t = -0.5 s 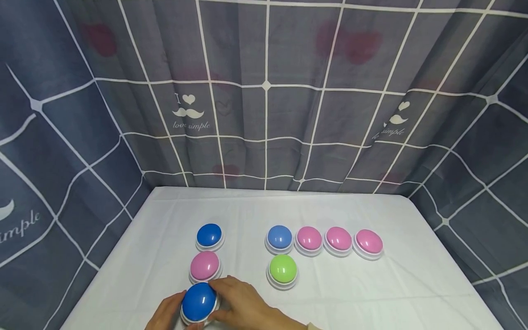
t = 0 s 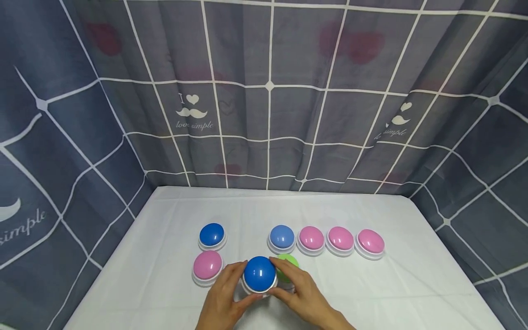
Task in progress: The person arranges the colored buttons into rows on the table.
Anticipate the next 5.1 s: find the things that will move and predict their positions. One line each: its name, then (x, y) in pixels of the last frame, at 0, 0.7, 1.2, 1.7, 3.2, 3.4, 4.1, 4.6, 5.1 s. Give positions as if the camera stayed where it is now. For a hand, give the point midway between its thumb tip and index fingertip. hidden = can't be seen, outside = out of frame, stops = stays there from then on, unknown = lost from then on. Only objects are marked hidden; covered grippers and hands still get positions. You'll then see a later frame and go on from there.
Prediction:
dark blue round button: (260, 276) (324, 266) stops
left hand: (254, 281) (319, 271) (318, 277) (315, 276) (271, 255) (243, 253) (194, 273) (197, 275) (204, 275)
right hand: (264, 279) (332, 272) (330, 276) (328, 276) (279, 261) (258, 263) (221, 272) (213, 274) (217, 269)

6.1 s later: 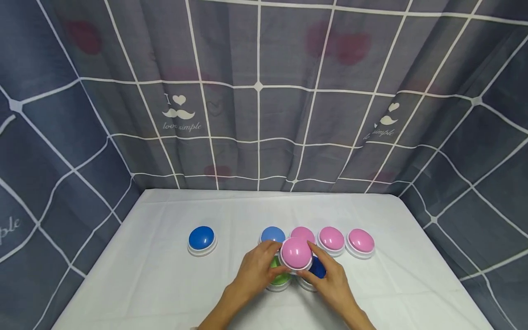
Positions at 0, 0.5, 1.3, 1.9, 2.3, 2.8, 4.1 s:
pink round button: (296, 254) (345, 267) stops
left hand: (286, 262) (333, 274) (334, 280) (332, 278) (328, 272) (266, 240) (194, 248)
right hand: (302, 260) (353, 274) (352, 279) (351, 278) (336, 265) (275, 242) (205, 245)

